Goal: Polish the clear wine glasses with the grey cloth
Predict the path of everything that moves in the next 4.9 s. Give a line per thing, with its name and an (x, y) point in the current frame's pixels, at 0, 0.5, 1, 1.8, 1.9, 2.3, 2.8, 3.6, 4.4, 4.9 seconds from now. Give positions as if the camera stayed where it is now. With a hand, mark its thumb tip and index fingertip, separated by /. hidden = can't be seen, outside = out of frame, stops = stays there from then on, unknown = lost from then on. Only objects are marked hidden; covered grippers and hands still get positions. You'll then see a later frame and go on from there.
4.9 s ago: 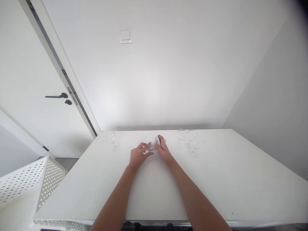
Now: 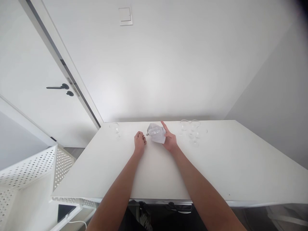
grey cloth: (157, 133) (158, 134) (162, 131) (159, 128) (158, 129) (161, 129) (159, 130) (157, 133) (151, 139) (151, 139)
clear wine glass: (153, 133) (153, 134) (160, 134) (156, 131) (156, 131) (159, 132) (158, 132) (154, 129) (147, 132) (147, 133)
left hand: (144, 134)/(141, 138) (142, 131)/(142, 136) (157, 139)/(157, 140) (153, 135)/(153, 135) (153, 135)/(153, 134) (156, 137)/(154, 137) (155, 135)/(156, 139) (150, 132)/(151, 132) (147, 131)/(146, 127) (148, 131)/(147, 127)
right hand: (163, 135)/(160, 123) (165, 126)/(159, 125) (171, 124)/(163, 124) (167, 127)/(162, 122) (167, 126)/(162, 121) (169, 125)/(164, 122) (166, 127)/(161, 122) (154, 134)/(154, 129) (151, 138)/(157, 139) (152, 138)/(157, 138)

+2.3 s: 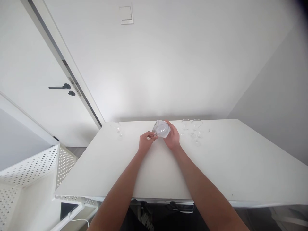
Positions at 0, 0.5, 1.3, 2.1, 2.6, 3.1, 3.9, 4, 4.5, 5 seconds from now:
grey cloth: (162, 128) (160, 129) (158, 132) (152, 138) (153, 139) (153, 136) (160, 132) (158, 133) (155, 134) (155, 133)
clear wine glass: (160, 132) (159, 131) (155, 129) (148, 132) (148, 132) (148, 132) (146, 131) stops
left hand: (157, 137)/(155, 136) (156, 134)/(157, 138) (151, 132)/(151, 131) (148, 130)/(147, 126) (149, 131)/(148, 126) (148, 130)/(146, 126) (149, 131)/(141, 126) stops
right hand: (170, 125)/(165, 121) (167, 127)/(162, 122) (155, 134)/(155, 128) (152, 138)/(158, 138) (153, 137)/(158, 137) (156, 133)/(159, 133) (163, 131)/(165, 126) (162, 132)/(162, 127) (159, 136)/(157, 125) (161, 138)/(157, 125)

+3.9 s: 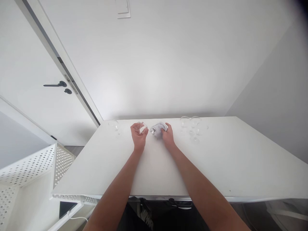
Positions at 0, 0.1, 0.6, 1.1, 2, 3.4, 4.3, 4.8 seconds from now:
left hand: (147, 129)/(139, 124) (147, 129)/(138, 124) (147, 129)/(138, 124) (146, 129)/(137, 123) (156, 136)/(149, 126) (155, 134)/(149, 124) (145, 128)/(140, 122) (144, 126)/(140, 124)
right hand: (161, 129)/(164, 124) (161, 130)/(161, 124) (157, 133)/(156, 123) (160, 136)/(155, 123) (157, 130)/(158, 126) (158, 129)/(160, 126) (152, 137)/(152, 131) (153, 134)/(154, 133)

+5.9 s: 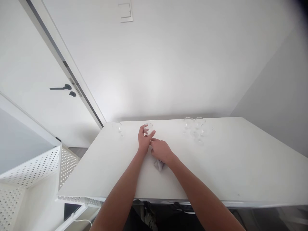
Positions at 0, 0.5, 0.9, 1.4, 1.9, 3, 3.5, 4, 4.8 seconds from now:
grey cloth: (159, 164) (164, 166) (189, 175) (198, 173) (196, 171) (153, 164) (129, 150) (157, 138) (164, 142)
clear wine glass: (149, 132) (161, 132) (187, 132) (191, 131) stops
clear wine glass: (118, 128) (118, 128) (118, 128) (118, 128) (118, 128) (118, 128) (118, 128) (149, 117) (150, 129)
left hand: (155, 131)/(149, 126) (155, 131)/(149, 124) (149, 129)/(148, 127) (148, 129)/(148, 126) (146, 128)/(147, 126) (146, 130)/(145, 139) (151, 131)/(148, 140) unknown
right hand: (154, 149)/(150, 147) (162, 151)/(159, 144) (184, 155)/(182, 145) (190, 151)/(187, 142) (190, 151)/(187, 142) (146, 144)/(143, 139) (119, 133)/(117, 125) (151, 121)/(153, 123) (166, 126)/(161, 128)

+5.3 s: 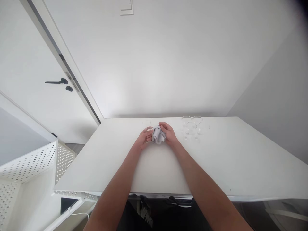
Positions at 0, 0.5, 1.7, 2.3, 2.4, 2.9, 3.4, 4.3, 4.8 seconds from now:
grey cloth: (158, 135) (159, 131) (164, 126) (162, 128) (162, 130) (161, 131) (163, 130) (162, 128) (157, 128)
clear wine glass: (149, 128) (144, 125) (158, 126) (156, 128) (156, 129) (155, 130) (156, 128) (156, 128) (154, 131)
left hand: (153, 130)/(152, 129) (142, 125)/(144, 123) (149, 128)/(148, 129) (146, 127)/(145, 130) (145, 127)/(146, 131) (143, 127)/(143, 132) stops
right hand: (161, 126)/(160, 124) (163, 124)/(163, 125) (163, 124)/(164, 122) (165, 123)/(162, 121) (165, 123)/(161, 123) (162, 126)/(159, 124) (163, 125)/(162, 124) (167, 122)/(163, 123) (163, 123)/(157, 123)

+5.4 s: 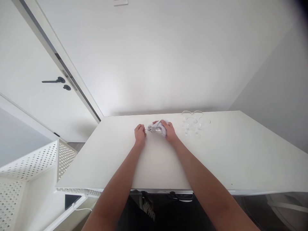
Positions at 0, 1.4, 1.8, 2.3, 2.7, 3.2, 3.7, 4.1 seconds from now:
clear wine glass: (154, 128) (156, 122) (158, 124) (159, 123) (158, 123) (155, 120) (152, 119) (149, 123)
left hand: (145, 127)/(142, 131) (156, 132)/(157, 132) (160, 134)/(157, 136) (160, 133)/(158, 136) (160, 132)/(159, 136) (155, 129)/(154, 134) (151, 125)/(148, 129) (150, 123)/(150, 120)
right hand: (162, 120)/(157, 124) (157, 125)/(157, 119) (162, 120)/(160, 117) (158, 125)/(161, 116) (163, 119)/(160, 117) (156, 124)/(154, 122) (155, 124)/(155, 124) (155, 125)/(154, 125)

